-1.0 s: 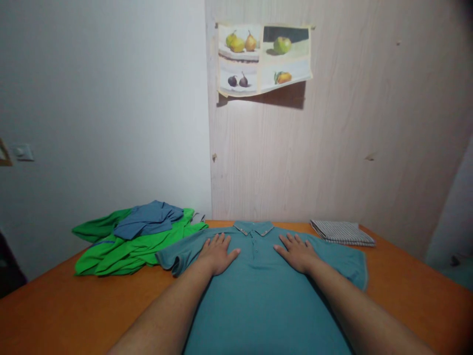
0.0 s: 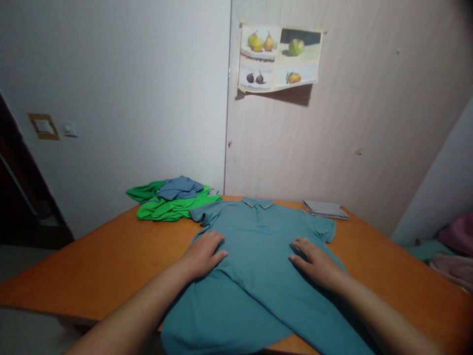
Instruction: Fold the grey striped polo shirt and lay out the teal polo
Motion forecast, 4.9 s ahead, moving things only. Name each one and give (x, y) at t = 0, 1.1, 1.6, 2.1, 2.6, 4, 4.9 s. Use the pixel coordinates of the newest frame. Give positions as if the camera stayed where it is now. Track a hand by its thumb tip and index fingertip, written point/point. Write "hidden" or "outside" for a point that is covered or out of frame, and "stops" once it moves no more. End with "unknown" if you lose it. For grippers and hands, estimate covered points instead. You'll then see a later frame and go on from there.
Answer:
teal polo shirt: (259, 256) (267, 269) (265, 264) (267, 268) (265, 263) (265, 269) (263, 269)
left hand: (227, 254)/(226, 243) (210, 306)/(205, 307) (227, 284)/(224, 267) (227, 289)/(224, 265) (226, 288)/(223, 264) (203, 284)/(202, 265) (179, 270)/(180, 268)
right hand: (292, 258)/(292, 245) (329, 265)/(322, 268) (353, 297)/(368, 311) (387, 287)/(379, 283) (377, 285)/(373, 280) (322, 293)/(324, 273) (323, 294)/(324, 273)

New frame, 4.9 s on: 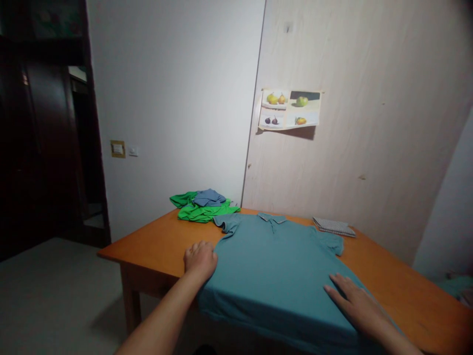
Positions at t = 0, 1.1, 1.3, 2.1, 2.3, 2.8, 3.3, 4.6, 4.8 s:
left hand: (213, 254)/(212, 254) (243, 266)/(237, 254) (243, 266)/(237, 253) (242, 269)/(236, 254) (242, 269)/(235, 254) (262, 277)/(256, 260) (244, 272)/(238, 257) (257, 258)/(249, 247) (255, 259)/(247, 248)
right hand: (327, 292)/(330, 278) (327, 292)/(330, 280) (326, 293)/(330, 280) (327, 293)/(331, 281) (332, 293)/(337, 282) (274, 282)/(277, 264) (321, 290)/(324, 277) (325, 286)/(330, 276) (330, 284)/(336, 275)

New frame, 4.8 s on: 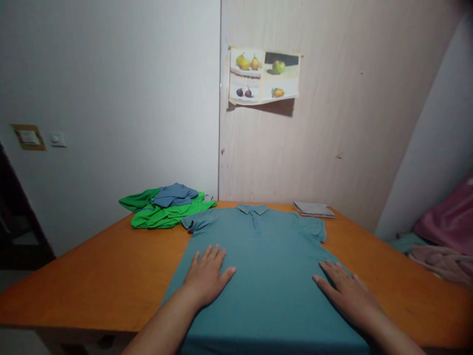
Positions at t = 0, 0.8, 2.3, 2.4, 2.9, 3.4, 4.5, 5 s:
right hand: (317, 278)/(321, 264) (307, 273)/(313, 259) (265, 262)/(269, 247) (278, 256)/(282, 245) (265, 261)/(270, 247) (284, 246)/(292, 240) (266, 255)/(271, 241) (270, 261)/(270, 246)

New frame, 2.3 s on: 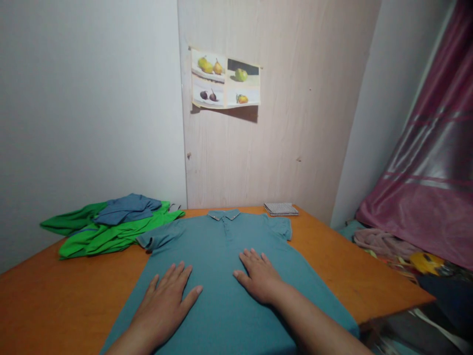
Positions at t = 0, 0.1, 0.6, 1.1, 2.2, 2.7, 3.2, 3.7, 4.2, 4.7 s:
right hand: (235, 273)/(240, 256) (248, 264)/(254, 250) (235, 272)/(241, 255) (255, 252)/(263, 243) (238, 264)/(244, 247) (242, 269)/(243, 253) (237, 263)/(242, 247) (231, 259)/(239, 246) unknown

